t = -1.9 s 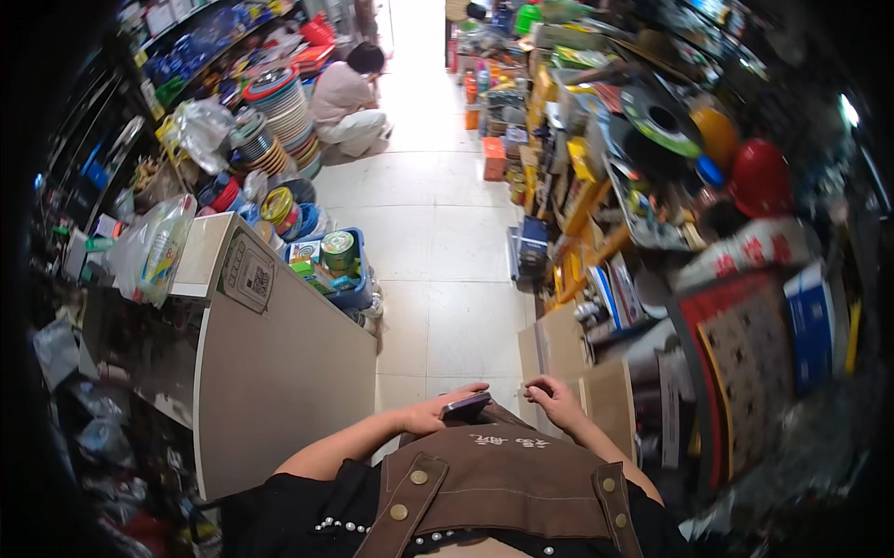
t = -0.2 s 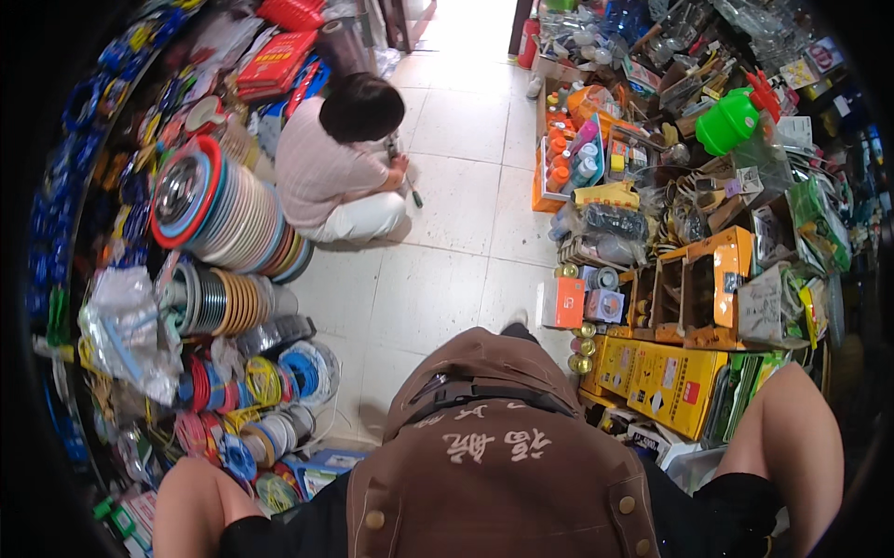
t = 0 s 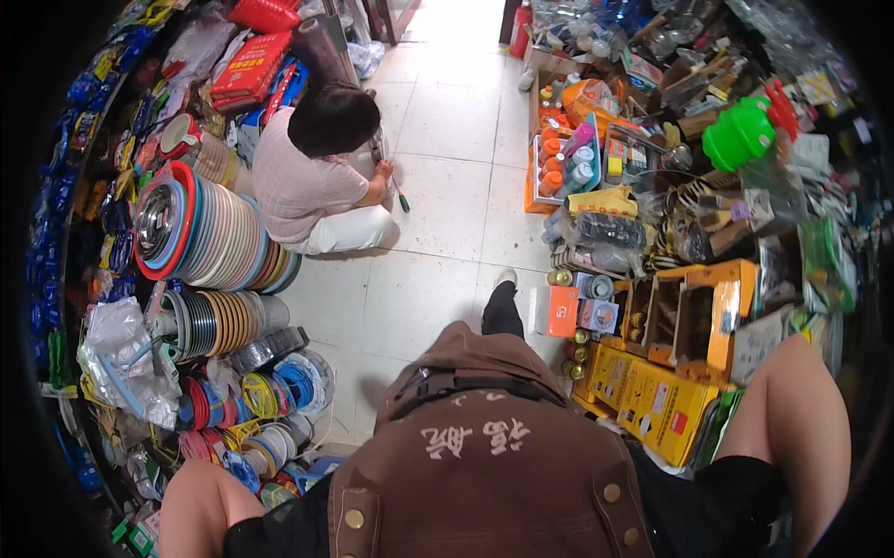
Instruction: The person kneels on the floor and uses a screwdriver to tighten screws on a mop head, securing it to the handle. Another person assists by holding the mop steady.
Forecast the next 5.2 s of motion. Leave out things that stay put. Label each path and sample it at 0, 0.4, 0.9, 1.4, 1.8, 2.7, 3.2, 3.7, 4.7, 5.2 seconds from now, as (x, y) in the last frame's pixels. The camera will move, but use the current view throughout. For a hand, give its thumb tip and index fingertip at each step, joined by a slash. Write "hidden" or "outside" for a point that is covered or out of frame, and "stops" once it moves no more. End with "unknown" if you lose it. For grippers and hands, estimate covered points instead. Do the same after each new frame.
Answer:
grey sponge mop with metal handle: hidden (352, 96) (352, 96) (352, 96) (352, 96) (352, 96) (352, 96) (352, 96) (351, 118) (370, 106)
left hand: (377, 553)/(403, 544) (434, 187)/(454, 161) (352, 55)/(349, 55) (437, 126)/(439, 132) (464, 104)/(466, 112) (512, 27)/(510, 30) (412, 52)/(410, 58) (419, 69)/(420, 74) (415, 94)/(414, 100) (422, 99)/(423, 103)

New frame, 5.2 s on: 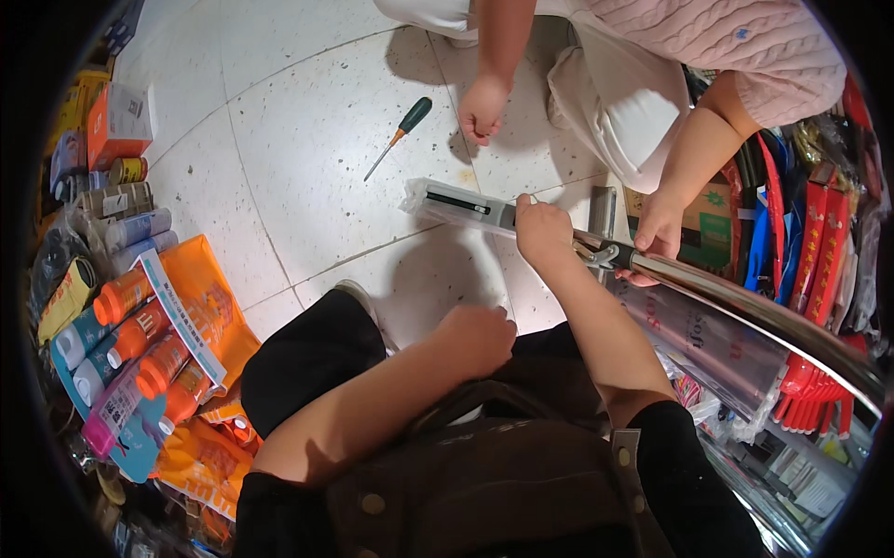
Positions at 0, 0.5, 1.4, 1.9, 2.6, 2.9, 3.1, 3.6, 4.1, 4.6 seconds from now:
grey sponge mop with metal handle: (619, 257) (613, 287) (621, 269) (624, 256) (625, 259) stops
left hand: (493, 348)/(486, 341) (484, 332)/(481, 329) (495, 317)/(489, 314) (467, 146)/(473, 140) (494, 203)/(489, 212) (472, 208)/(472, 215) (468, 211)/(474, 213) (472, 211)/(471, 208) (480, 213)/(482, 212) (470, 210)/(471, 207)
right hand: (528, 220)/(530, 212) (530, 241)/(532, 231) (537, 228)/(539, 215) (533, 221)/(534, 206) (530, 222)/(530, 211) (531, 220)/(531, 211) (530, 219)/(531, 211) (527, 224)/(529, 216) stops

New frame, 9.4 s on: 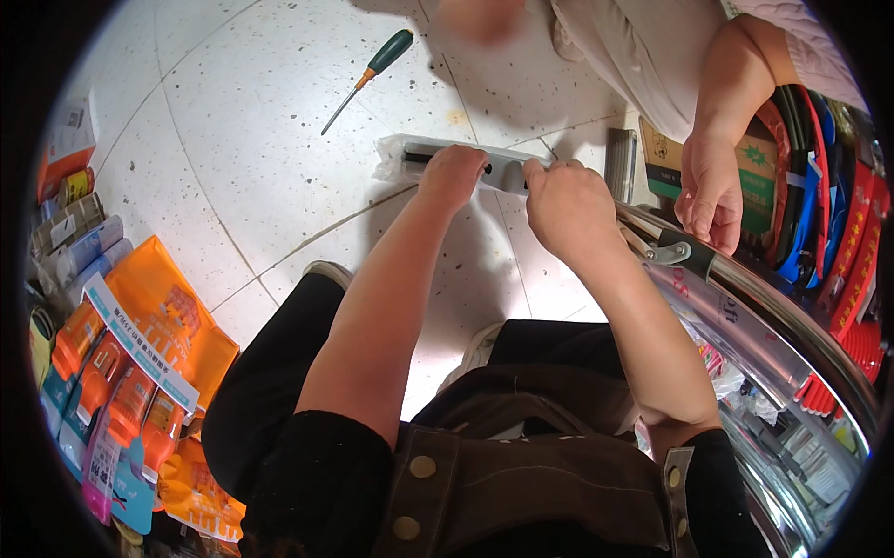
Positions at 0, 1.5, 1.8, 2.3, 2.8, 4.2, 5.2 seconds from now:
green and orange screwdriver: (365, 78) (362, 77) (361, 82) (390, 122) (513, 154) (480, 181) (485, 241)
small metal screw: hidden hidden hidden hidden (383, 196) (358, 180) (466, 175)
left hand: (477, 167)/(478, 166) (334, 116)/(333, 116) (341, 128)/(339, 128) (365, 176)/(357, 186) (369, 193)/(379, 196) (350, 169)/(359, 174) (464, 168)/(467, 173)
right hand: (545, 190)/(544, 177) (537, 191)/(535, 181) (535, 188)/(535, 179) (473, 156)/(473, 160) (604, 106)/(604, 91) (553, 218)/(573, 153) (484, 315)/(486, 278)

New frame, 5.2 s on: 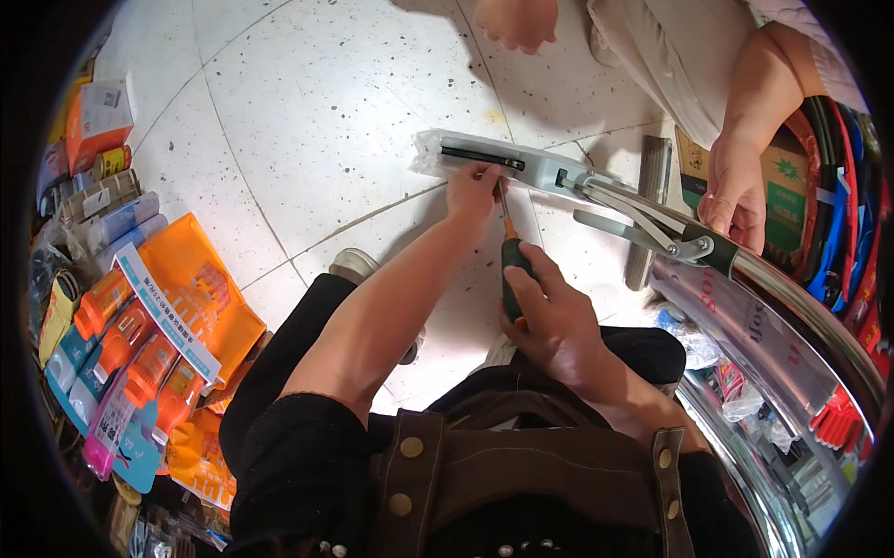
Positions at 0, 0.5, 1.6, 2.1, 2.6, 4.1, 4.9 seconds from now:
green and orange screwdriver: (510, 234) (513, 215) (497, 198) (498, 183) (497, 181) (533, 159) (518, 169)
left hand: (499, 167)/(501, 172) (500, 164)/(507, 166) (501, 171)/(517, 166) (500, 178)/(517, 168) (503, 179)/(519, 169) (464, 84)/(459, 98) (461, 453)/(452, 401)
right hand: (508, 310)/(511, 273) (503, 282)/(515, 243) (482, 247)/(492, 214) (475, 238)/(486, 211) (470, 233)/(482, 206) (541, 157)/(545, 139) (545, 187)/(542, 167)

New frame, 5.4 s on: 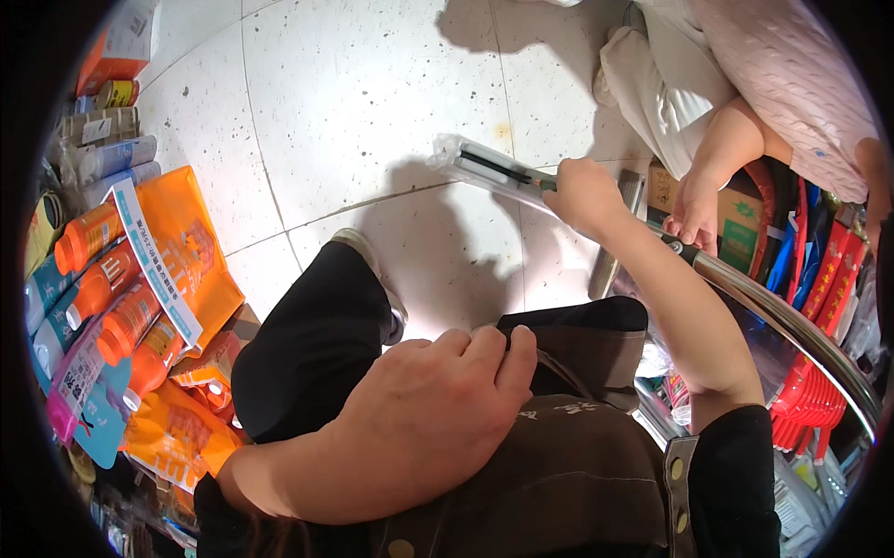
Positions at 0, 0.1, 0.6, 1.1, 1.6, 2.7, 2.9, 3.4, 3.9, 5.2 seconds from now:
green and orange screwdriver: (545, 184) (546, 176) (544, 178) (557, 192) (542, 179) (554, 187) (549, 184) (545, 184) (540, 185) (564, 191)
left hand: (504, 402)/(510, 345) (507, 406)/(515, 350) (498, 406)/(512, 344) (496, 410)/(517, 351) (508, 406)/(531, 350) (504, 401)/(527, 346) (510, 397)/(534, 345) (505, 393)/(527, 347) (518, 399)/(535, 353) (506, 401)/(519, 352)
right hand: (557, 198)/(566, 192) (559, 193)/(565, 188) (561, 202)/(562, 185) (562, 207)/(569, 205) (560, 175)/(566, 173) (558, 188)/(568, 183) (561, 190)/(565, 185) (560, 189)/(568, 183) (560, 207)/(558, 202) (581, 202)/(571, 196)

